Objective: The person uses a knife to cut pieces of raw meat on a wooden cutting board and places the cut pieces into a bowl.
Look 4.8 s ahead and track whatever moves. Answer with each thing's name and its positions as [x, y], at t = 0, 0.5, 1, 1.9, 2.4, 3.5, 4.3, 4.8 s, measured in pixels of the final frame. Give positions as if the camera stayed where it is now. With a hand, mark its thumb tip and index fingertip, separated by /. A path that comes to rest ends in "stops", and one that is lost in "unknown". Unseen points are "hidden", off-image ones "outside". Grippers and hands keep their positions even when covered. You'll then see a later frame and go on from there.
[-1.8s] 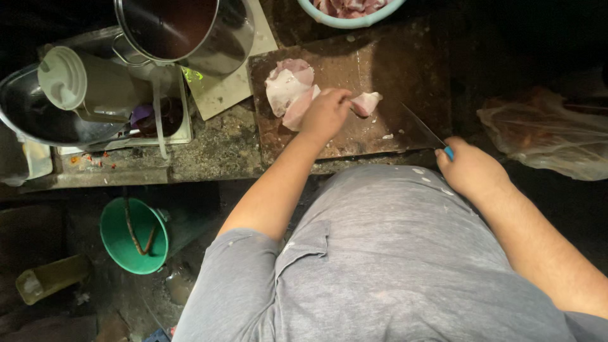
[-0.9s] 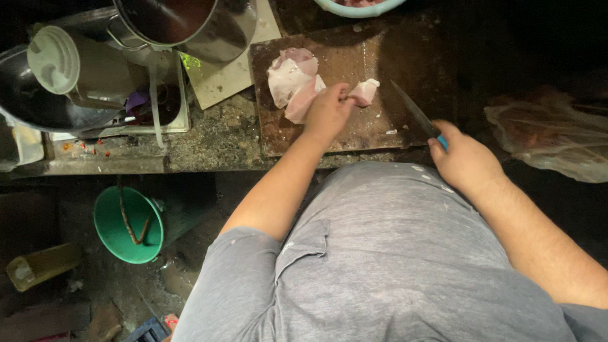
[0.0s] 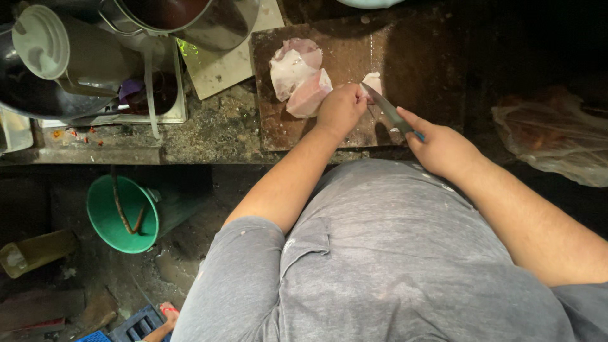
knife with blue handle: [392, 113] [391, 114] [387, 113] [419, 110] [400, 111] [417, 115] [385, 94] [396, 113]
left hand: [365, 98]/[361, 99] [362, 100]/[357, 99] [362, 95]/[356, 93] [369, 97]/[371, 73] [368, 94]/[365, 91] [381, 94]/[376, 91] [374, 96]/[369, 96] [374, 100]/[367, 97]
right hand: [409, 140]/[400, 108] [412, 142]/[400, 111] [411, 137]/[395, 108] [437, 149]/[431, 115] [421, 141]/[409, 108] [431, 145]/[426, 112] [400, 117]/[391, 86] [410, 134]/[400, 105]

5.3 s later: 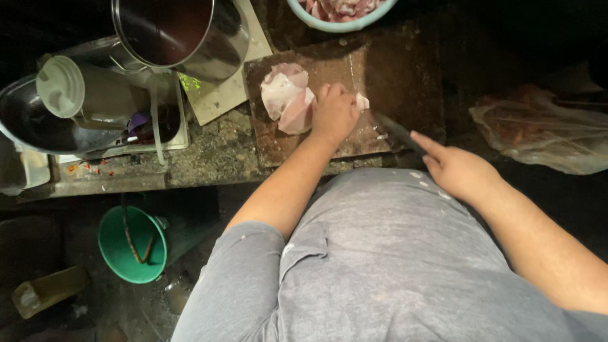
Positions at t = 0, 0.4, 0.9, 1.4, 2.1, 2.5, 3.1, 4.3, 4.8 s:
knife with blue handle: [401, 133] [384, 122] [370, 113] [384, 117] [399, 133] [401, 135] [402, 136] [399, 132] [396, 129]
small piece of raw meat: [362, 102] [359, 100] [357, 98] [359, 100] [350, 97] [355, 86] hidden hidden hidden
pink meat slab with fat edge: [296, 113] [296, 113] [296, 113] [296, 113] [296, 113] [296, 113] [296, 113] [306, 109] [312, 110]
left hand: [354, 108]/[354, 104] [356, 109]/[352, 106] [353, 109]/[351, 104] [348, 107]/[346, 104] [325, 109]/[326, 94] [369, 103]/[369, 97] outside [309, 104]/[299, 93] [328, 119]/[310, 102]
right hand: [423, 159]/[410, 129] [403, 147]/[393, 119] [391, 131]/[367, 102] [417, 149]/[401, 121] [427, 159]/[412, 133] [425, 161]/[410, 134] [427, 164]/[413, 136] [420, 158]/[415, 132] [415, 154]/[411, 131]

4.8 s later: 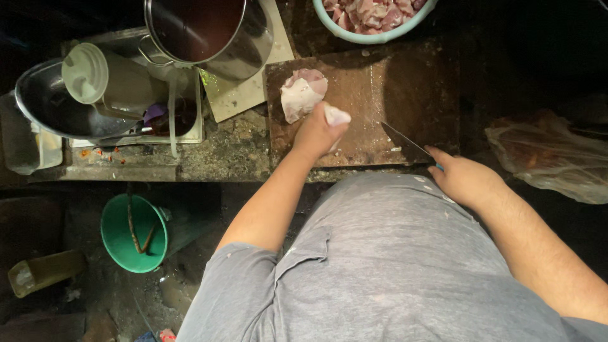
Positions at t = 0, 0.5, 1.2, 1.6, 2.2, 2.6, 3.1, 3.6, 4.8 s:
knife with blue handle: [413, 143] [419, 142] [418, 138] [416, 139] [405, 134] [394, 122] [382, 124] [398, 113] [379, 122]
pink meat slab with fat edge: [334, 118] [351, 113] [351, 110] [361, 112] [347, 111] [341, 106] [345, 105] [354, 105] [356, 108]
left hand: [346, 127]/[329, 108] [352, 101]/[342, 96] [355, 110]/[334, 85] [360, 121]/[362, 93] [355, 132]/[335, 109] [350, 134]/[342, 98] [361, 131]/[343, 104] [364, 117]/[345, 89] [357, 127]/[350, 109]
right hand: [430, 170]/[428, 146] [431, 165]/[437, 151] [431, 164]/[437, 149] [429, 163]/[434, 147] [420, 153]/[428, 136] [405, 143]/[414, 128] [399, 137]/[415, 157] [410, 133]/[417, 147] [396, 143]/[405, 148]

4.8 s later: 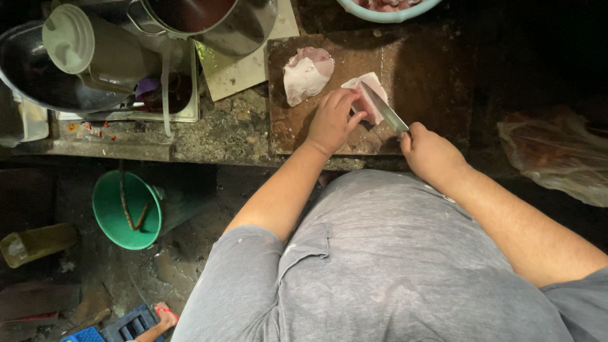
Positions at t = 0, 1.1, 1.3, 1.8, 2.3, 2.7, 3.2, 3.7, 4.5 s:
knife with blue handle: [388, 112] [370, 99] [381, 109] [362, 91] [369, 98] [382, 117] [362, 109] [358, 98] [420, 155]
pink meat slab with fat edge: [368, 98] [366, 94] [368, 95] [366, 93] [367, 93] [369, 97] [365, 100] [365, 96] [379, 109]
left hand: [363, 116]/[357, 97] [360, 110]/[352, 90] [363, 114]/[353, 94] [361, 113]/[352, 95] [359, 109]/[349, 93] [363, 116]/[353, 97] [359, 118]/[350, 100] [359, 117]/[350, 100] [378, 113]/[362, 93]
right hand: [404, 135]/[413, 141] [383, 117]/[394, 119] [398, 131]/[408, 136] [376, 112]/[386, 114] [384, 119]/[392, 119] [398, 137]/[409, 140] [380, 129]/[384, 126] [377, 123]/[384, 122] [443, 172]/[451, 174]

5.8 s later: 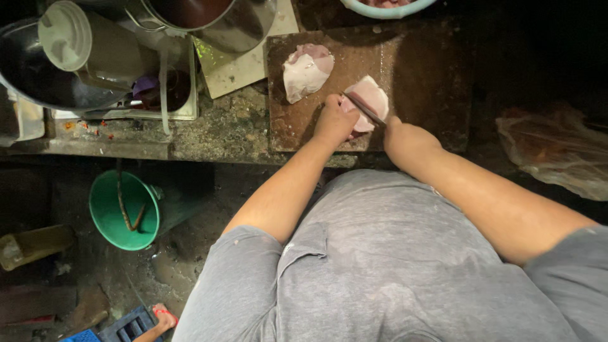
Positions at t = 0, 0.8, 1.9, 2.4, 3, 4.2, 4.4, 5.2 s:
knife with blue handle: [368, 110] [416, 146] [396, 111] [382, 95] [375, 93] [429, 148] [406, 119] [376, 107]
pink meat slab with fat edge: [366, 103] [371, 101] [376, 100] [373, 100] [376, 98] [380, 103] [376, 102] [371, 101]
small pink meat slice: [353, 125] [329, 114] [322, 106] stops
left hand: [356, 112]/[343, 102] [326, 108]/[316, 91] [381, 115]/[370, 96] [378, 114]/[368, 95] [377, 114]/[369, 96] [368, 117]/[373, 99] [366, 117]/[373, 99] [355, 120]/[363, 105]
right hand: [390, 133]/[396, 134] [437, 164]/[447, 166] [412, 136]/[419, 140] [392, 114]/[399, 118] [389, 116]/[397, 119] [448, 165]/[454, 168] [425, 142]/[432, 146] [396, 125]/[399, 128]

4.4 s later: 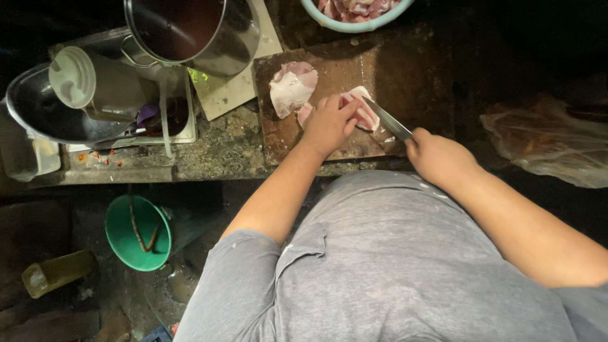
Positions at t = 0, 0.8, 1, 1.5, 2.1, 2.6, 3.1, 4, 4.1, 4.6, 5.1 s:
knife with blue handle: [390, 123] [362, 113] [356, 108] [418, 149] [366, 119] [364, 116] [385, 131] [425, 138] [423, 134] [421, 133] [424, 128]
pink meat slab with fat edge: [362, 108] [357, 108] [356, 107] [357, 114] [360, 114] [360, 109] [363, 104] [376, 119] [372, 119] [354, 97] [359, 105]
pale fatty meat slice: hidden hidden hidden [346, 127] [353, 131] [350, 128] [350, 126] [313, 108] stops
left hand: [353, 124]/[357, 106] [343, 128]/[349, 113] [342, 128]/[349, 114] [333, 133]/[340, 121] [347, 133]/[348, 123] [348, 132]/[351, 121] [342, 128]/[340, 118] [366, 121]/[372, 113] [363, 122]/[367, 114] [359, 99]/[356, 84] [357, 101]/[355, 93]
right hand: [410, 143]/[419, 146] [383, 129]/[387, 132] [379, 126]/[381, 129] [440, 167]/[450, 169] [386, 136]/[396, 139] [383, 134]/[393, 137] [407, 150]/[414, 151] [443, 156]/[453, 156] [441, 155]/[450, 154] [436, 152]/[447, 150] [433, 147]/[445, 143]

